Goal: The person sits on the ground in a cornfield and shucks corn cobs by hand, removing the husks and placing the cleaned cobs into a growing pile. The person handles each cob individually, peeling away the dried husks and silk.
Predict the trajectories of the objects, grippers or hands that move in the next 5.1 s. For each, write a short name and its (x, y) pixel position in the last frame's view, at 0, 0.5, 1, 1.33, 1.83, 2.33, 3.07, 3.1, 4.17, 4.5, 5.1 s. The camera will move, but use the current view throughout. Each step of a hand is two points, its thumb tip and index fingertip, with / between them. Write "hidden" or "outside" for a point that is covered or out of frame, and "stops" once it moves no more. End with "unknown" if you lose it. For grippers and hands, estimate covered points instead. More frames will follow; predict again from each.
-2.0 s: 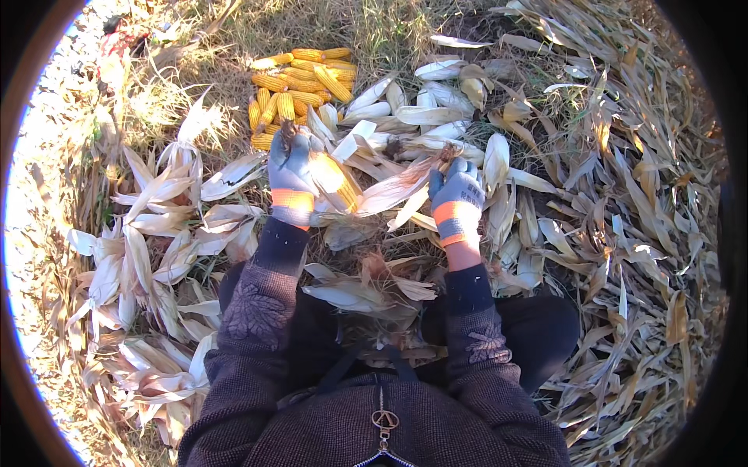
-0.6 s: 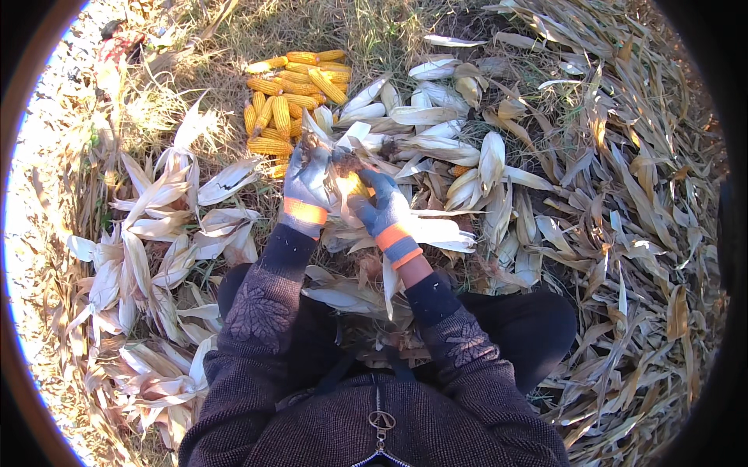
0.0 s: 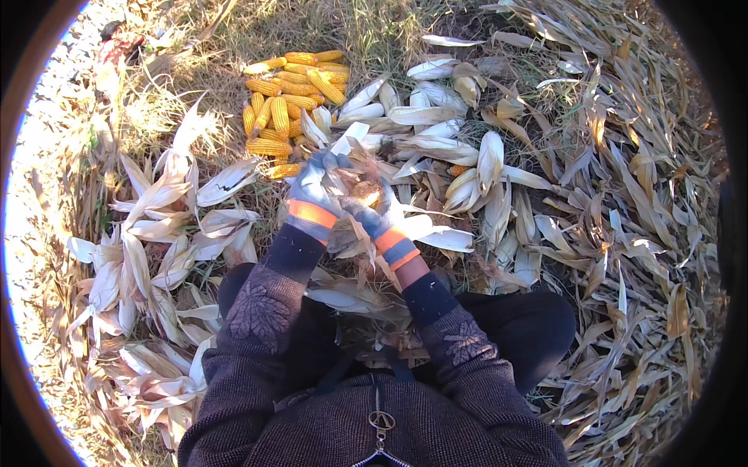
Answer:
yellow corn cob: (366, 191) (408, 189) (414, 186) (409, 191) (409, 195) (408, 195) (284, 63) stops
left hand: (315, 156)/(327, 158) (290, 141)/(294, 149) (386, 221)/(375, 198) (389, 225)/(382, 213) (382, 228)/(380, 215) (383, 257)/(382, 247) (384, 282)/(383, 262) (383, 281)/(382, 259) (361, 287)/(353, 270) (360, 278)/(352, 256) (356, 260)/(352, 249)
right hand: (344, 197)/(361, 175) (433, 171)/(428, 165) (451, 168)/(437, 163) (443, 169)/(429, 165) (409, 179)/(404, 179) (408, 181)/(405, 181) (342, 113)/(338, 116) (344, 130)/(341, 133) (316, 188)/(308, 182) (333, 199)/(327, 192) (325, 186)/(318, 182)

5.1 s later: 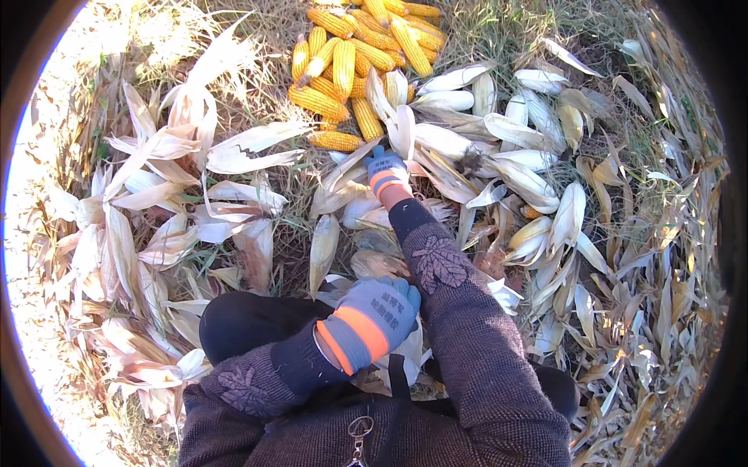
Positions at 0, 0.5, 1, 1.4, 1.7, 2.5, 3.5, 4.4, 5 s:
yellow corn cob: (344, 180) (358, 205) (391, 239) (400, 270) (436, 269) (463, 283) (452, 274) (387, 206) (394, 187)
left hand: (407, 319)/(405, 301) (398, 290)/(394, 271) (394, 219)/(392, 194) (420, 202)/(418, 193) (440, 215)/(440, 192) (454, 228)/(462, 215) (432, 198)/(439, 197) (295, 110)/(312, 117) (344, 127)/(353, 123)
right hand: (378, 170)/(370, 160) (389, 200)/(380, 188) (409, 225)/(404, 219) (437, 250)/(426, 243) (465, 238)/(471, 219) (485, 240)/(487, 240) (494, 238)/(492, 238) (578, 265)/(567, 284) (599, 280)/(631, 278)

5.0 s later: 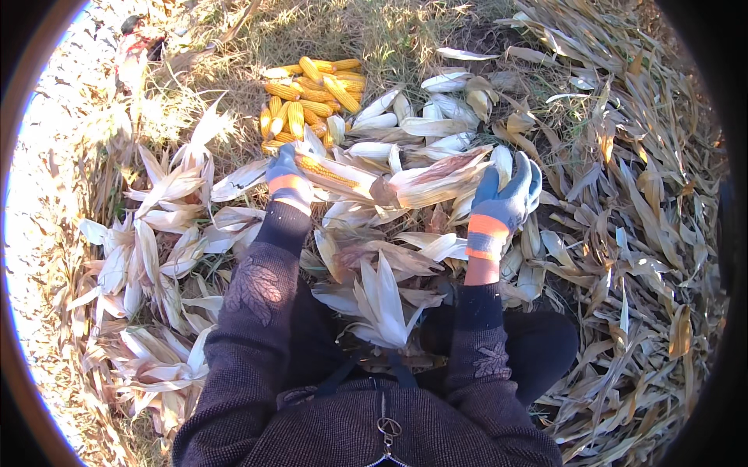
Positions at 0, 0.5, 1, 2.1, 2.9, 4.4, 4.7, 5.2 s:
yellow corn cob: (331, 175) (344, 179) (381, 194) (458, 177) (432, 183) (437, 198) (436, 202) (436, 209)
left hand: (292, 146)/(298, 145) (308, 148)/(320, 147) (350, 164)/(363, 166) (376, 193)/(355, 180) (395, 227)/(387, 184) (403, 236)/(396, 224) (404, 238)/(397, 228) (410, 244)/(403, 233)
right hand: (496, 172)/(524, 156) (365, 211)/(368, 197) (360, 207)/(393, 178) (478, 171)/(485, 166) (444, 171)/(453, 161) (460, 165)/(455, 169) (458, 169)/(451, 173) (458, 173)/(452, 178)

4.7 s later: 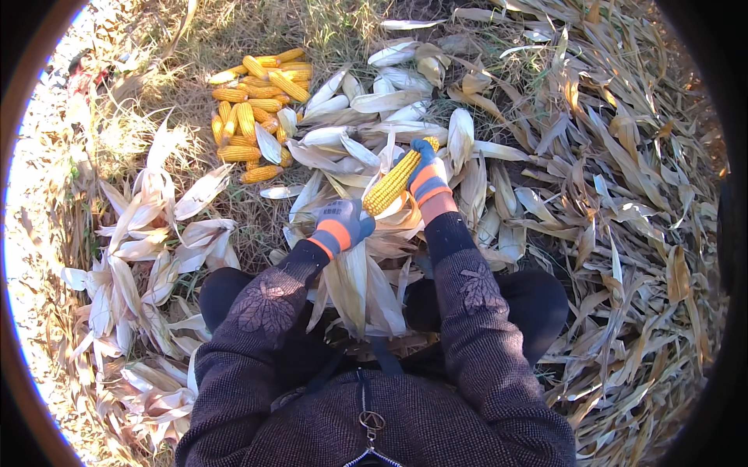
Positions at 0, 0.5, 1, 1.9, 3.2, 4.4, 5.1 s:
yellow corn cob: (397, 177) (399, 185) (401, 190) (422, 167) (353, 178) (332, 191) (249, 100)
left hand: (370, 221)/(362, 212) (378, 226)/(369, 215) (377, 224)/(372, 211) (322, 191)/(312, 186) (329, 220)/(313, 187) (328, 242)/(330, 247) (286, 211)/(275, 214)
right hand: (415, 140)/(410, 146) (417, 145)/(411, 151) (425, 155)/(416, 160) (442, 143)/(428, 143) (377, 146)/(366, 150) (323, 172)/(324, 178) (328, 174)/(341, 167)

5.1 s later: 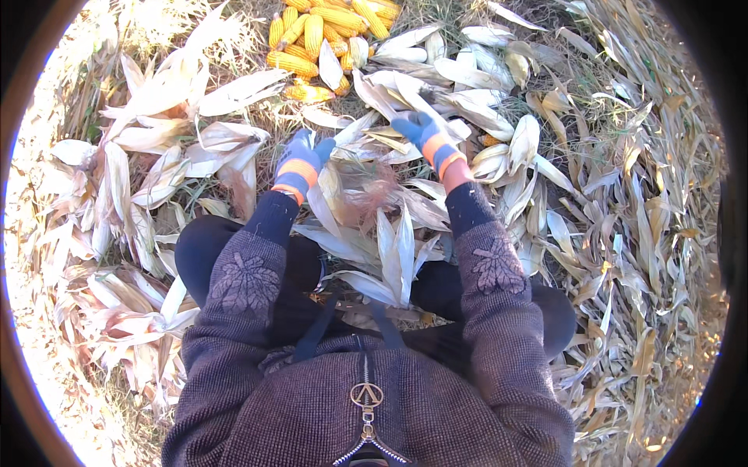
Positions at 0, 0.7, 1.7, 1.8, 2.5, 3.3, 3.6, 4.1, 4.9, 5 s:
bunch of dried corn husks: (374, 228) (349, 215) (365, 215) (367, 214) (354, 212) (341, 178) (310, 165) (281, 122) (91, 132) (78, 152)
left hand: (333, 143)/(315, 141) (322, 205)/(328, 207) (352, 223)/(343, 210) (350, 223)/(341, 210) (352, 229)/(344, 220) (344, 199)/(337, 186) (322, 176)/(312, 166) (299, 146)/(286, 132) (100, 113)/(103, 113) (81, 134)/(84, 133)
right hand: (395, 122)/(405, 120) (363, 238)/(378, 196) (409, 117)/(425, 102) (403, 121)/(420, 104) (353, 188)/(353, 173) (351, 173)/(345, 164) (324, 158)/(322, 151) (298, 119)/(297, 101) (261, 61)/(265, 14) (274, 63)/(275, 20)

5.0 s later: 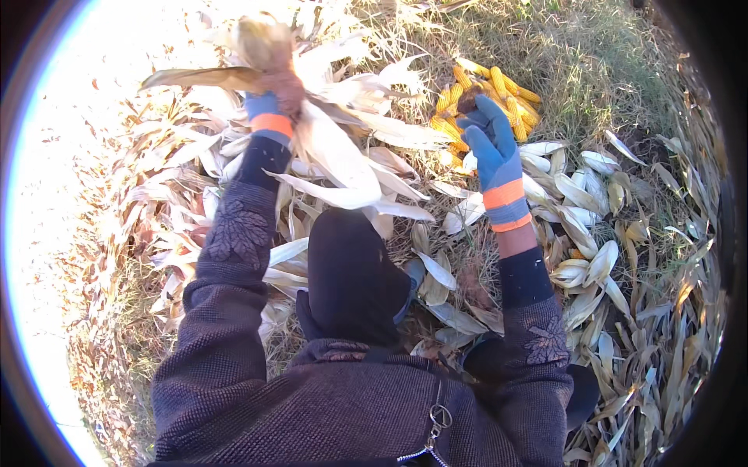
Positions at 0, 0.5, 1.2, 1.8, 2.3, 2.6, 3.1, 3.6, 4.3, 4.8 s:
bunch of dried corn husks: (286, 91) (225, 173) (295, 151) stops
small corn ear in pale husk: (519, 220) (519, 220) (519, 220) (519, 220) (510, 219) (506, 233) (499, 225) (511, 226) (525, 225) (519, 235)
left hand: (287, 81)/(286, 82) (182, 195)/(164, 198) (201, 140)/(189, 138) (302, 58)/(292, 31) (484, 213)/(490, 201) (499, 223)/(502, 210) (504, 215)/(505, 207) (526, 204)/(523, 200) (527, 206)/(526, 201) (520, 210)/(524, 205)
right hand: (469, 129)/(476, 100) (515, 214)/(513, 207) (426, 304)/(427, 298) (524, 247)/(528, 243) (508, 226)/(520, 226) (519, 230)/(519, 234) (495, 233)/(499, 235) (505, 229)/(510, 229) (537, 210)/(537, 206) (530, 214)/(532, 216)

